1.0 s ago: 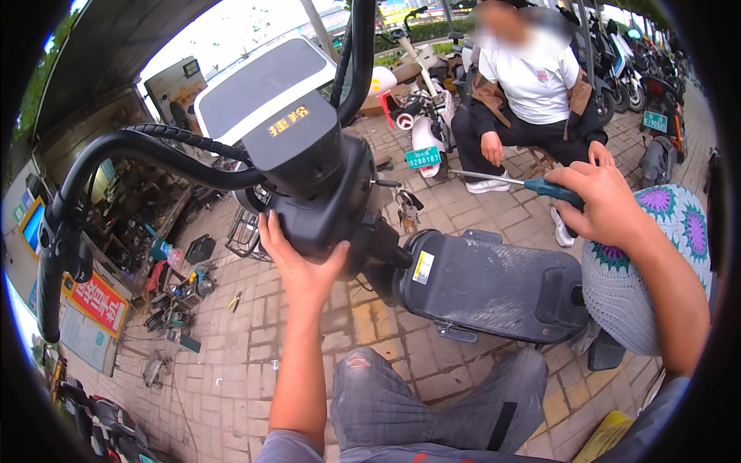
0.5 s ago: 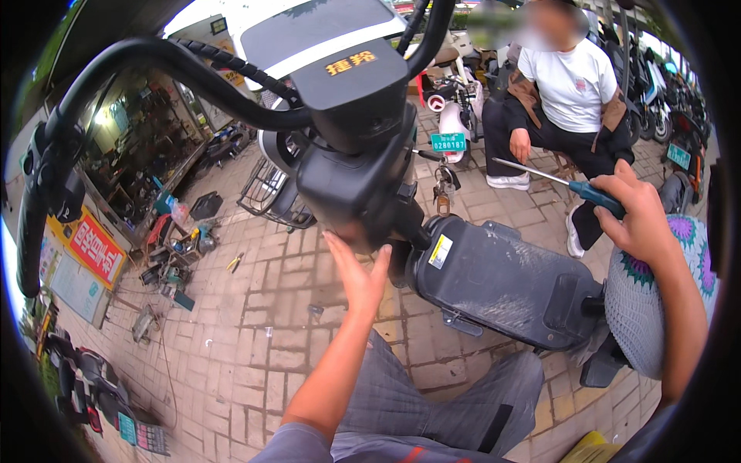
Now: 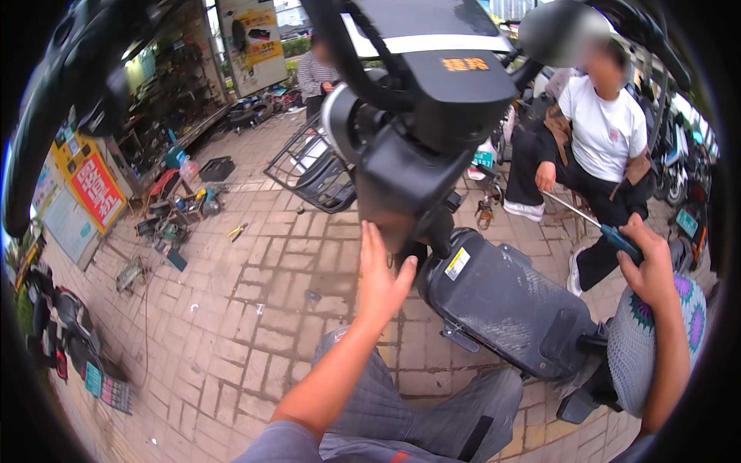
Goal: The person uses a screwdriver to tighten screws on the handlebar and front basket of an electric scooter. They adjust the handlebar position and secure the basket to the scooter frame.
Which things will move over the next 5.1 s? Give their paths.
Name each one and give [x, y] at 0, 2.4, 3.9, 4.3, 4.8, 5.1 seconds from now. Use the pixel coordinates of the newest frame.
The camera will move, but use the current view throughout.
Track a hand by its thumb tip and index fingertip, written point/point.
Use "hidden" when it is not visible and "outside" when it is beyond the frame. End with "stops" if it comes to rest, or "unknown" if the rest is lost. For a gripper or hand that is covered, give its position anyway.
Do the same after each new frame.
teal-handled screwdriver: [602, 228] hidden [242, 277] [251, 272] [259, 283] [254, 284]
left hand: [412, 258]/[372, 221] [249, 385]/[254, 397] [244, 269]/[247, 279] [253, 266]/[258, 276] [265, 274]/[276, 275] [260, 277]/[269, 277]
right hand: [628, 256]/[629, 231] [551, 323]/[555, 302] [325, 297]/[331, 297] [332, 285]/[335, 282] [293, 273]/[297, 273] [324, 310]/[329, 300]

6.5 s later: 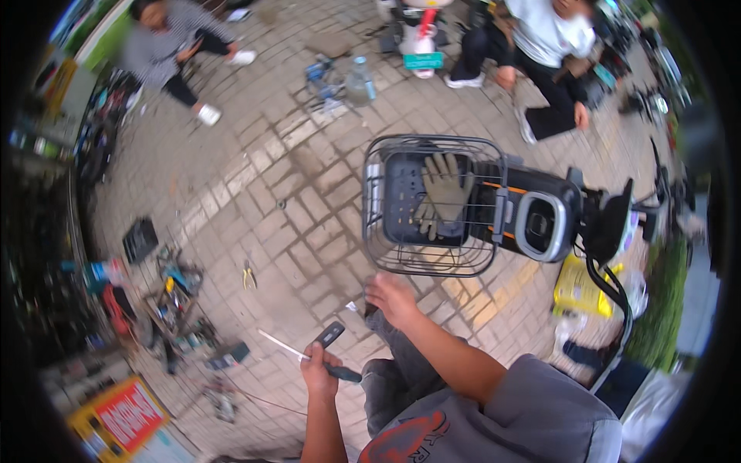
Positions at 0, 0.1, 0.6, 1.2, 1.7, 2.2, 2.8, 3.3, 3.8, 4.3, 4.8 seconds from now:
teal-handled screwdriver: [315, 361] [292, 362] [259, 270] [299, 180] [409, 117] [464, 136] [466, 142] [462, 143] [458, 128] [417, 191] [402, 214]
small black mounting plate: [328, 336] [309, 338] [291, 266] [298, 201] hidden hidden hidden hidden hidden [433, 208] [422, 222]
black wire basket lid: [434, 206] [434, 206] [436, 205] [457, 205] [577, 274] [539, 234] stops
black wire scooter basket: [426, 203] [426, 203] [426, 203] [426, 203] [427, 206] [418, 212] [417, 212] [419, 210] [433, 202] [440, 195] [440, 195]
black scooter handlebar with display and headlight: [604, 226] [604, 226] [604, 226] [604, 226] [604, 226] [598, 242] [589, 260] [587, 252] [598, 247] stops
left hand: [315, 343]/[319, 349] [296, 344]/[297, 352] [273, 258]/[272, 268] [317, 178]/[305, 188] [439, 130]/[405, 126] [477, 148]/[448, 137] [480, 152]/[453, 143] [477, 154]/[448, 144] [473, 139]/[440, 136] [431, 194]/[409, 215] [418, 224]/[403, 232]
right hand: [374, 283]/[372, 278] [376, 260]/[372, 262] [389, 263]/[372, 259] [403, 290]/[376, 292] [528, 316]/[529, 316] [479, 281]/[467, 280] [480, 280]/[461, 273] [473, 281]/[458, 273] [469, 266]/[476, 286] [456, 207]/[437, 211] [441, 209]/[428, 216]

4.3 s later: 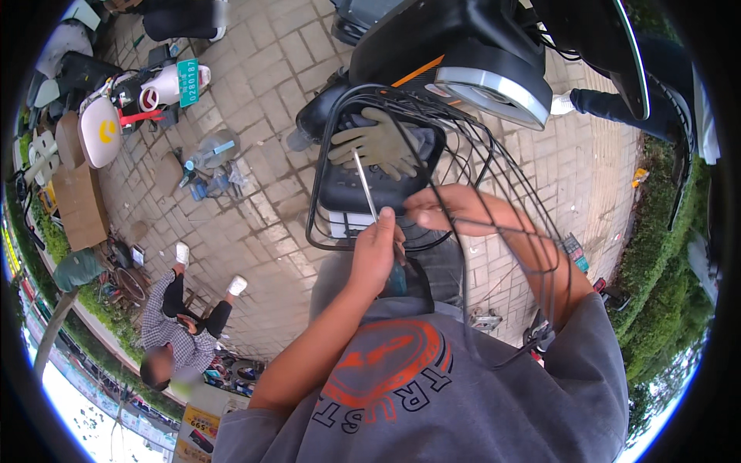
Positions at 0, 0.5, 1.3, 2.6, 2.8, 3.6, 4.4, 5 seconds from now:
teal-handled screwdriver: [377, 223] [391, 213] [380, 196] [380, 167] [380, 167] [380, 167] [380, 167] [394, 198]
small black mounting plate: [404, 220] [406, 196] [404, 188] [389, 187] [389, 189] [388, 189] [376, 190] [371, 184]
left hand: [386, 209]/[401, 239] [407, 200]/[409, 217] [393, 184]/[393, 200] [383, 188]/[381, 185] [390, 192]/[384, 190] [392, 192]/[382, 200] [356, 180]/[371, 196] [353, 176]/[367, 190]
right hand: [418, 221]/[408, 210] [401, 180]/[402, 185] [402, 173]/[405, 175] [398, 181]/[396, 176] [395, 185]/[393, 180] [396, 192]/[392, 186] [390, 189]/[385, 185] [397, 179]/[400, 168]

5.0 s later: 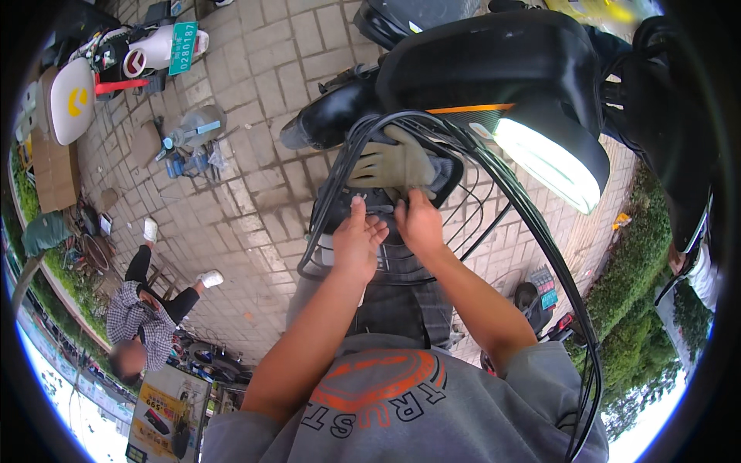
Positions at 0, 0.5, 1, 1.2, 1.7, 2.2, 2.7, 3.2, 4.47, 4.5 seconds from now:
teal-handled screwdriver: [401, 234] [411, 271] [408, 271] [408, 269] [406, 268] [407, 267] [425, 229] [427, 223] [422, 217] [423, 218]
small black mounting plate: [374, 208] [387, 198] [389, 199] [389, 202] [387, 197] [390, 194] hidden hidden hidden hidden
left hand: [357, 197]/[367, 213] [367, 189]/[383, 200] [369, 186]/[385, 200] [364, 186]/[386, 200] [363, 183]/[383, 197] [369, 180]/[384, 191] [444, 143]/[437, 165] [441, 134]/[437, 157] [436, 133]/[432, 143] [436, 133]/[432, 143]
right hand: [401, 205]/[406, 194] [407, 276]/[400, 287] [402, 278]/[394, 288] [404, 278]/[395, 288] [402, 278]/[393, 290] [404, 270]/[395, 281] [422, 227]/[413, 234] [423, 217]/[416, 222] [418, 207]/[407, 212] [420, 207]/[408, 212]

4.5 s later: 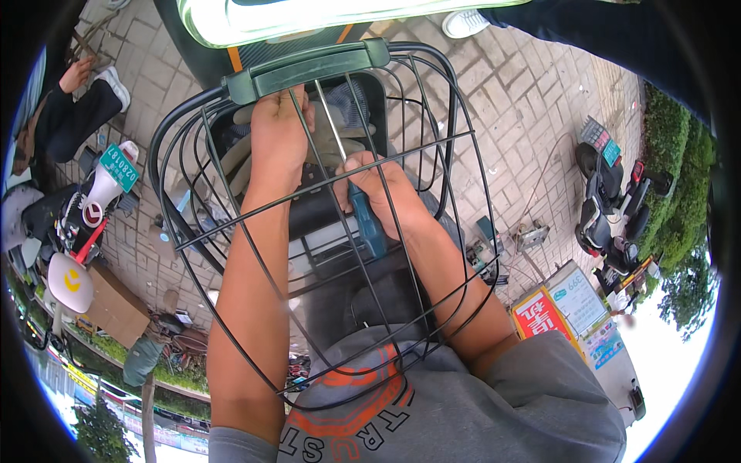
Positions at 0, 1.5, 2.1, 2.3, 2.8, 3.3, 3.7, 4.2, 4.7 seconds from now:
teal-handled screwdriver: [350, 174] [351, 175] [354, 173] [350, 171] [349, 165] [349, 167] [353, 177] [359, 210] [359, 217]
left hand: [295, 73]/[313, 82] [307, 85]/[319, 85] [287, 99]/[301, 78] [292, 98]/[304, 76] [291, 98]/[305, 79] [281, 92]/[307, 80] [278, 108]/[296, 106] [271, 119]/[292, 115] [272, 116]/[291, 114]
right hand: [344, 161]/[341, 173] [360, 184]/[343, 198] [362, 181]/[352, 195] [361, 175]/[350, 196] [363, 174]/[346, 191] [357, 178]/[341, 187] [358, 209]/[354, 213] [359, 231]/[365, 227] [365, 224]/[357, 237]

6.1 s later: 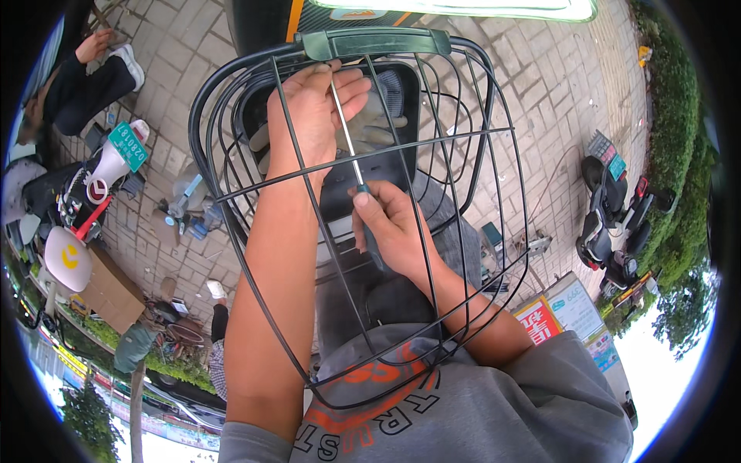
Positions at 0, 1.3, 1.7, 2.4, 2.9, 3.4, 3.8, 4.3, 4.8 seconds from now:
teal-handled screwdriver: [360, 183] [351, 182] [345, 177] [345, 177] [347, 171] [352, 164] [352, 168] [352, 156] [336, 159]
left hand: [332, 65]/[341, 66] [308, 63]/[322, 62] [306, 69]/[319, 70] [347, 225]/[353, 216] [365, 238]/[368, 222] [403, 222]/[378, 214] [394, 222]/[376, 209] [368, 181]/[361, 187] [357, 163]/[343, 165]
right hand: [356, 197]/[348, 199] [335, 98]/[329, 74] [335, 96]/[329, 70] [332, 98]/[312, 79] [332, 97]/[326, 119] [374, 180]/[374, 189] [395, 201]/[368, 209] [387, 194]/[366, 199] [375, 200]/[354, 203]

